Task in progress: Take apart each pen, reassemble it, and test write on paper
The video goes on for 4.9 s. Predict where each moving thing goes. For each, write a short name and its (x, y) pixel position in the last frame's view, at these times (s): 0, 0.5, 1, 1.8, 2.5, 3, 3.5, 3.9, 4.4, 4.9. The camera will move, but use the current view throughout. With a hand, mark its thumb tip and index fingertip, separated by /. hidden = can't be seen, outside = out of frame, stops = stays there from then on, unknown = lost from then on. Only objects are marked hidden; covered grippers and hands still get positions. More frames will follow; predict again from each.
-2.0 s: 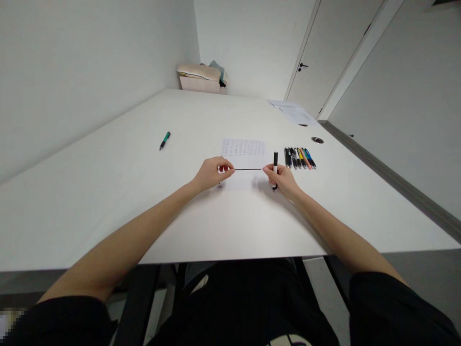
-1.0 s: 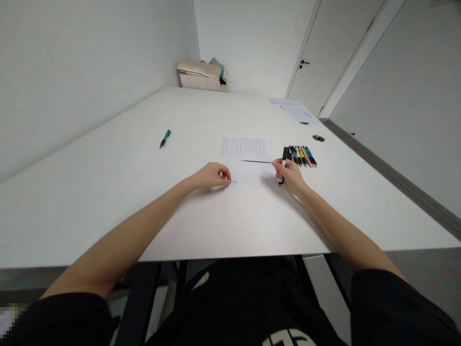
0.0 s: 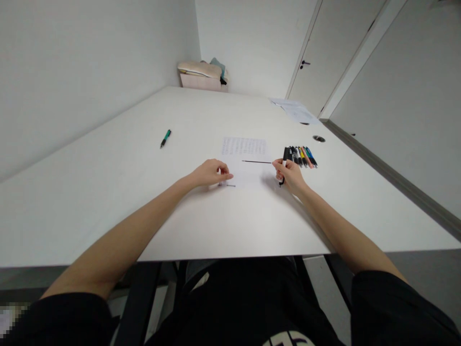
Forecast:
white pen barrel: (284, 168) (276, 171) (276, 171) (284, 167) (284, 168) (282, 167) (269, 165) (255, 169) (255, 164) (257, 164)
black pen grip sleeve: (285, 154) (277, 156) (277, 156) (287, 152) (286, 153) (282, 152) (258, 164) (245, 168) (243, 163) (240, 163)
thin ink refill: (258, 161) (250, 167) (249, 167) (251, 180) (249, 185) stops
left hand: (231, 176)/(227, 178) (239, 169)/(236, 166) (237, 169)/(236, 169) (242, 181)/(241, 182) (240, 186)/(240, 187) (235, 171)/(234, 173) (228, 162)/(229, 161) (240, 171)/(241, 167) (238, 165)/(237, 163) (235, 165)/(236, 162)
right hand: (273, 163)/(275, 165) (264, 166)/(266, 168) (265, 166)/(266, 169) (276, 159)/(276, 163) (275, 160)/(275, 164) (280, 161)/(272, 159) (266, 167)/(260, 162) (255, 171)/(249, 165) (258, 166)/(254, 163) (260, 167)/(256, 163)

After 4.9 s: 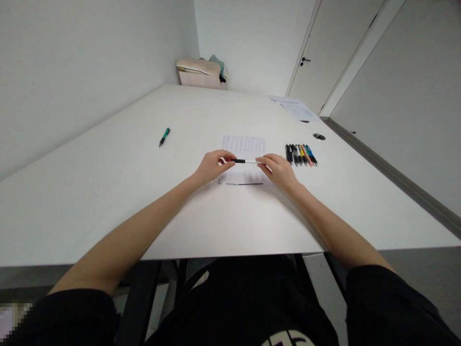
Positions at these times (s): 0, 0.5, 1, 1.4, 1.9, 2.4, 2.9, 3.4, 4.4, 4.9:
white pen barrel: (256, 162) (272, 155) (276, 155) (275, 156) (275, 157) (274, 162) (288, 176) (290, 185) stops
black pen grip sleeve: (239, 161) (244, 160) (275, 184) stops
left hand: (234, 163)/(236, 160) (239, 163)/(241, 161) (271, 184)/(272, 183) (271, 184)/(272, 182) (247, 163)/(247, 165) (211, 158)/(212, 160) stops
right hand: (259, 165)/(255, 162) (277, 158)/(273, 155) (280, 158)/(277, 155) (279, 159)/(277, 156) (279, 161)/(276, 158) (277, 165)/(274, 162) (291, 179)/(289, 178) (292, 187)/(290, 184) (288, 175)/(290, 178) (287, 188)/(288, 184)

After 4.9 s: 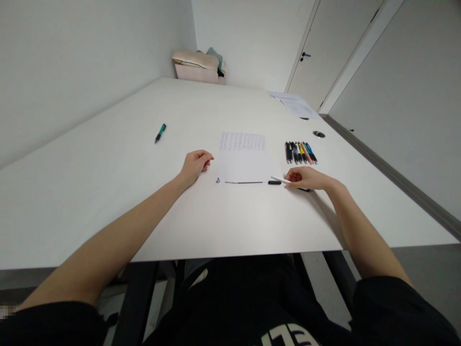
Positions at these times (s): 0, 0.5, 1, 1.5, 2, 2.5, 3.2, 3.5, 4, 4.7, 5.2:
white pen barrel: (290, 184) (287, 172) (276, 165) (277, 162) (277, 161) (271, 162) (269, 164) (269, 163) (265, 168) (272, 163) (274, 163)
black pen grip sleeve: (274, 183) (274, 183) (274, 183) (276, 182) (257, 164) (243, 160) (244, 161) (244, 161) (251, 167) (259, 161) (260, 161)
left hand: (212, 157)/(212, 160) (212, 157)/(213, 160) (256, 181)/(256, 181) (274, 184)/(270, 182) (252, 167)/(253, 165) (237, 161)/(239, 159) (240, 162)/(242, 161) (240, 162)/(243, 161) (247, 167)/(249, 166) (240, 175)/(240, 176) (236, 181)/(236, 185)
right hand: (287, 187)/(288, 183) (286, 175)/(288, 174) (279, 166)/(277, 165) (281, 165)/(278, 162) (282, 164)/(278, 161) (278, 164)/(272, 161) (274, 165)/(269, 163) (274, 165)/(269, 163) (267, 170)/(262, 166) (275, 166)/(270, 163) (276, 165)/(272, 163)

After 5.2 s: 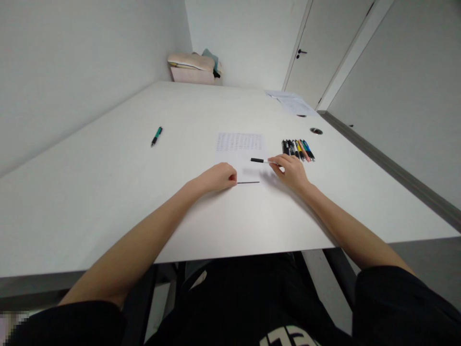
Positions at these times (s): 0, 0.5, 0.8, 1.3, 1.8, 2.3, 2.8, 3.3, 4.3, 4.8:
white pen barrel: (270, 162) (271, 162) (273, 160) (273, 159) (273, 159) (266, 165) (262, 167) (260, 169) (263, 167) (264, 167)
black pen grip sleeve: (257, 161) (258, 160) (261, 157) (260, 155) (260, 156) (253, 164) (249, 167) (248, 168) (251, 165) (251, 165)
thin ink refill: (246, 183) (246, 175) (232, 152) (232, 156) (234, 158) (241, 163) (240, 167) (239, 168) (241, 165) (241, 165)
left hand: (232, 182)/(233, 186) (235, 176)/(234, 179) (222, 157)/(223, 159) (222, 157)/(222, 160) (223, 159)/(223, 162) (232, 164)/(236, 164) (238, 167)/(239, 164) (239, 168)/(240, 164) (222, 184)/(222, 183) (221, 179)/(223, 180)
right hand: (272, 164)/(268, 162) (273, 164)/(269, 162) (276, 162)/(272, 160) (276, 161)/(272, 159) (276, 161)/(271, 159) (269, 166)/(265, 164) (266, 169)/(261, 167) (264, 171)/(259, 168) (266, 169)/(263, 167) (267, 169)/(262, 167)

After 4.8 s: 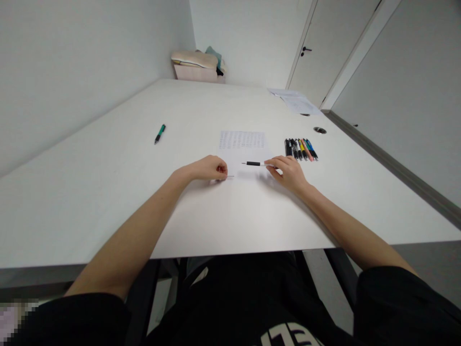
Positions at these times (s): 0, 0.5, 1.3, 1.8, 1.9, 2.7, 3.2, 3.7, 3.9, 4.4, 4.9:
small metal pen spring: (230, 176) (235, 165) (237, 165) (239, 166) (240, 166) (241, 166) (242, 165) (244, 162) (244, 161) hidden hidden
metal pen tip cone: (218, 178) (218, 178) (218, 178) (218, 178) (218, 178) (218, 178) (219, 179) (231, 162) (235, 160) (240, 162) (242, 164)
left hand: (223, 176)/(224, 178) (230, 166)/(229, 166) (232, 166)/(231, 167) (237, 166)/(236, 167) (238, 167)/(238, 168) (226, 165)/(225, 166) (220, 182)/(220, 179) (231, 166)/(230, 164) (237, 164)/(235, 159) (242, 164)/(240, 161) (244, 167)/(242, 164)

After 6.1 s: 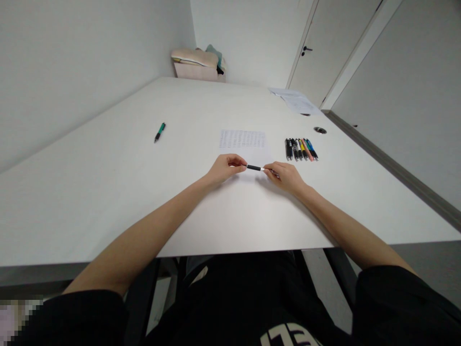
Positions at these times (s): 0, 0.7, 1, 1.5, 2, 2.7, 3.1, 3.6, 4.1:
left hand: (247, 169)/(246, 166) (245, 157)/(242, 171) (246, 162)/(243, 171) (246, 168)/(245, 167) (245, 160)/(243, 174) (245, 168)/(244, 169) (246, 169)/(246, 166) (249, 171)/(247, 167) (249, 164)/(246, 162)
right hand: (265, 171)/(263, 171) (266, 170)/(264, 169) (266, 171)/(264, 169) (265, 170)/(264, 169) (265, 172)/(262, 170) (265, 171)/(263, 170) (265, 171)/(264, 170) (265, 172)/(263, 171) (271, 163)/(268, 159)

